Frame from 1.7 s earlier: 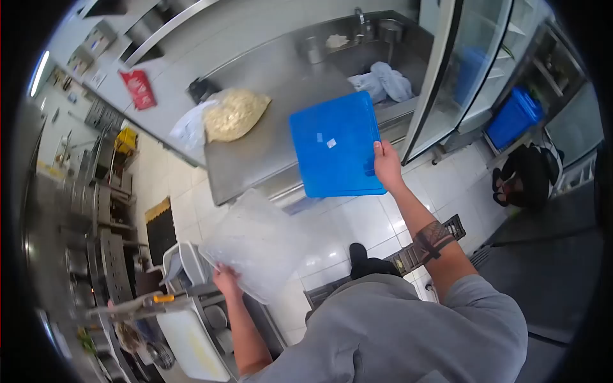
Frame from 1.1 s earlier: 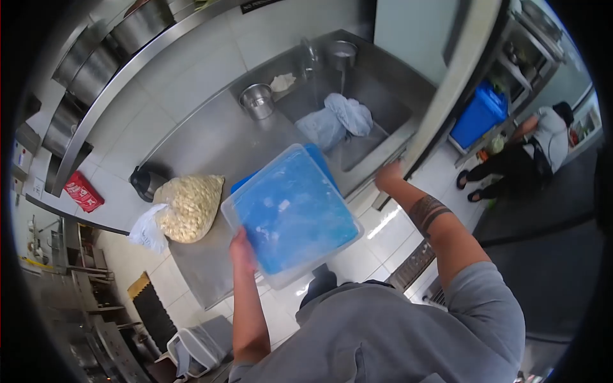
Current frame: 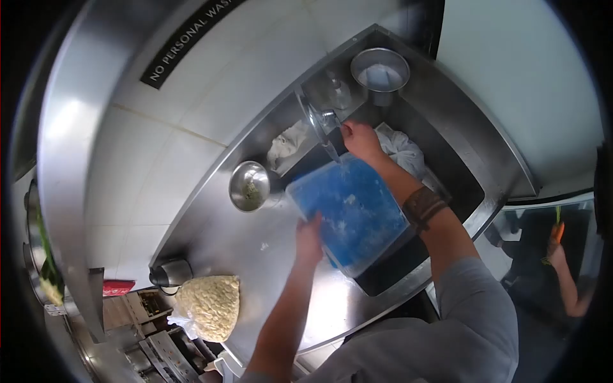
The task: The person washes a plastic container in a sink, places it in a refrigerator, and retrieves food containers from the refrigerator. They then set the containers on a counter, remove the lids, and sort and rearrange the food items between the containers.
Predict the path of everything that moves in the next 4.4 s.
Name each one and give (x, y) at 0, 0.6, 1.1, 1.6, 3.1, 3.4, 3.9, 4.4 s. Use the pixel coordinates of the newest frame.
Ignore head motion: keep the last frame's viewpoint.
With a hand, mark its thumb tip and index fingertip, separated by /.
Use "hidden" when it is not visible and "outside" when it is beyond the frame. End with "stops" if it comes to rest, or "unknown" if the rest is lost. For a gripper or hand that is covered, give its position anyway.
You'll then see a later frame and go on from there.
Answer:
blue plastic lid: (349, 213) (367, 153) (368, 180) (365, 197) (350, 168) (366, 170) (359, 182) (345, 176)
clear plastic container: (347, 215) (355, 170) (364, 180) (360, 171) (355, 183) (370, 186) (357, 189) (351, 185)
soapy green sponge: (380, 75) (369, 79) (359, 149) (372, 154) (381, 173) (364, 68) (375, 79) (375, 79)
left hand: (318, 213)/(319, 206) (346, 153)/(338, 147) (338, 164)/(336, 161) (343, 186)/(336, 176) (327, 187)/(321, 159) (331, 193)/(328, 170) (349, 202)/(363, 199) (340, 201)/(350, 197)
right hand: (339, 138)/(342, 130) (371, 81)/(370, 77) (354, 157)/(360, 142) (366, 155)/(376, 145) (384, 173)/(388, 166) (380, 92)/(388, 73) (371, 165)/(361, 142) (361, 155)/(362, 150)

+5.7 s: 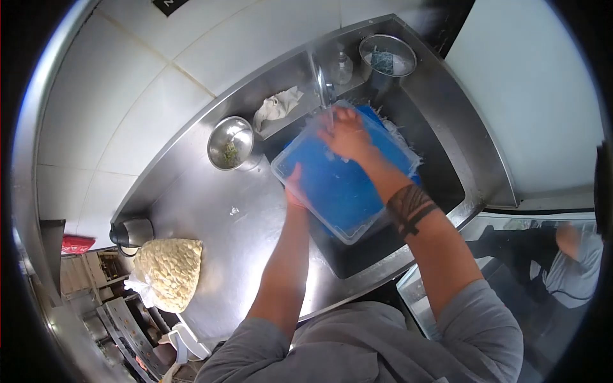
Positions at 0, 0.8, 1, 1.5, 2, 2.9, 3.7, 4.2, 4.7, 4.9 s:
blue plastic lid: (354, 172) (353, 169) (370, 168) (335, 184) (338, 170) (342, 164) (344, 169) (351, 163) (346, 184) (337, 191)
clear plastic container: (343, 174) (343, 165) (341, 163) (324, 173) (332, 161) (395, 179) (347, 178) (334, 172) (321, 199) (315, 211)
left hand: (299, 161)/(309, 154) (304, 164)/(313, 156) (311, 162)/(321, 155) (298, 175)/(314, 169) (336, 144)/(335, 144) (326, 166)/(322, 156) (316, 168)/(310, 157) (350, 131)/(341, 118) (324, 173)/(305, 165) (311, 189)/(290, 179)
right hand: (321, 133)/(327, 116) (338, 152)/(338, 130) (317, 146)/(321, 123) (327, 96)/(338, 90) (342, 158)/(354, 145) (420, 164)/(419, 158) (391, 115)/(388, 114) (333, 87)/(333, 85) (331, 96)/(337, 98) (352, 142)/(365, 137)

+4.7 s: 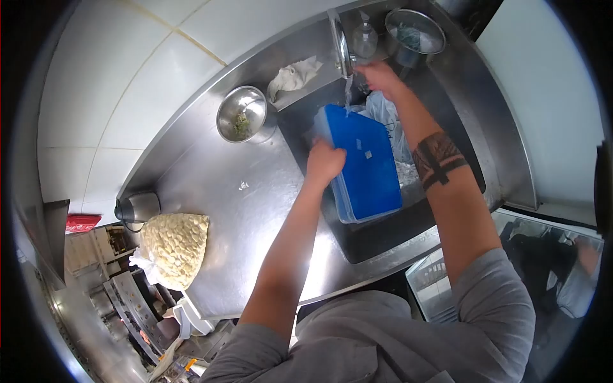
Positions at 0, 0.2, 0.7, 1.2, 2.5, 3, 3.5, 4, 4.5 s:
blue plastic lid: (365, 163) (355, 171) (363, 255) (291, 309) outside (484, 367) (568, 317) hidden hidden
clear plastic container: (337, 177) (330, 190) (336, 235) (267, 298) outside (490, 370) hidden hidden hidden
chrome tap handle: (357, 73) (344, 65) (344, 65) (344, 65) hidden hidden hidden hidden hidden
left hand: (342, 150)/(322, 140) (327, 167)/(305, 154) (273, 286)/(268, 274) (234, 335)/(222, 333) outside/(431, 379) (418, 328)/(420, 315) unknown
right hand: (353, 68)/(359, 70) (374, 118)/(387, 114) (376, 193)/(369, 179) (310, 263)/(315, 243) outside (480, 372)/(480, 376) (562, 324)/(560, 331) unknown

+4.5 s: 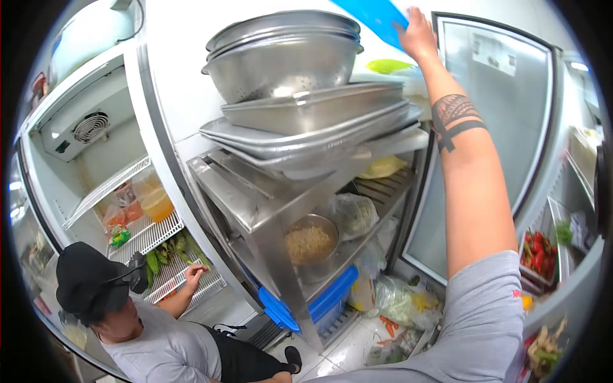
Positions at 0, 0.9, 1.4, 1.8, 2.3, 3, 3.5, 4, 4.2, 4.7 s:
left hand: (295, 373)/(298, 375) outside outside outside unknown
right hand: (394, 26)/(411, 15) (232, 360)/(227, 349) outside outside outside unknown

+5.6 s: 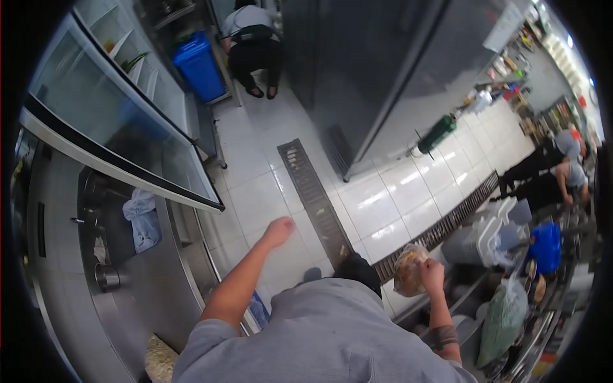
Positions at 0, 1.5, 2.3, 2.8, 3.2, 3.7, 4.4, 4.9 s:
clear bag of brown food: (411, 270) (311, 138) (284, 80) (284, 54) (296, 2) (311, 10) stops
grey refrigerator door: (350, 67) (298, 13) (244, 8) outside outside outside (241, 3) outside
left hand: (296, 227)/(294, 224) outside (247, 42)/(245, 41) (270, 54)/(278, 60) (284, 5)/(293, 7) (301, 3)/(306, 11) (265, 70)/(263, 66) (259, 64)/(247, 61)
right hand: (421, 261)/(427, 268) (304, 129)/(311, 132) (281, 75)/(284, 75) (272, 44)/(274, 44) (290, 2)/(293, 0) (308, 15)/(309, 11) (303, 122)/(308, 126) (318, 153)/(318, 156)

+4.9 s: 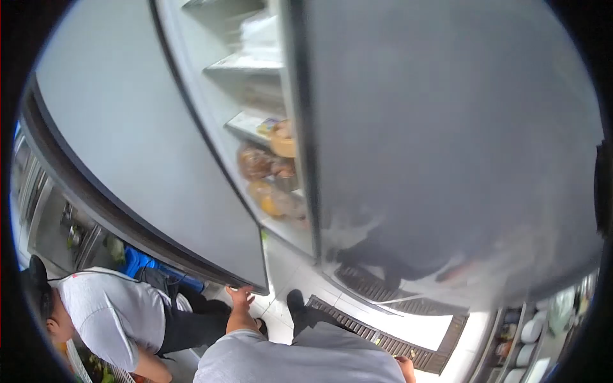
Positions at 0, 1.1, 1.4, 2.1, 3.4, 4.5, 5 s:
grey refrigerator door: (148, 153) (244, 151) (267, 152) (267, 152) (148, 137) (121, 127) (181, 127)
translucent white food container: hidden hidden hidden hidden hidden (190, 7) (284, 258)
left hand: (250, 288)/(227, 284) (485, 339)/(480, 337) (486, 354)/(482, 350) (335, 284)/(324, 273) (141, 228)/(166, 220) (151, 227)/(160, 216) (166, 213)/(172, 208)
right hand: (397, 358)/(396, 358) outside outside (444, 351)/(441, 348) (213, 132)/(214, 126) (197, 21)/(203, 11) (413, 334)/(425, 307)

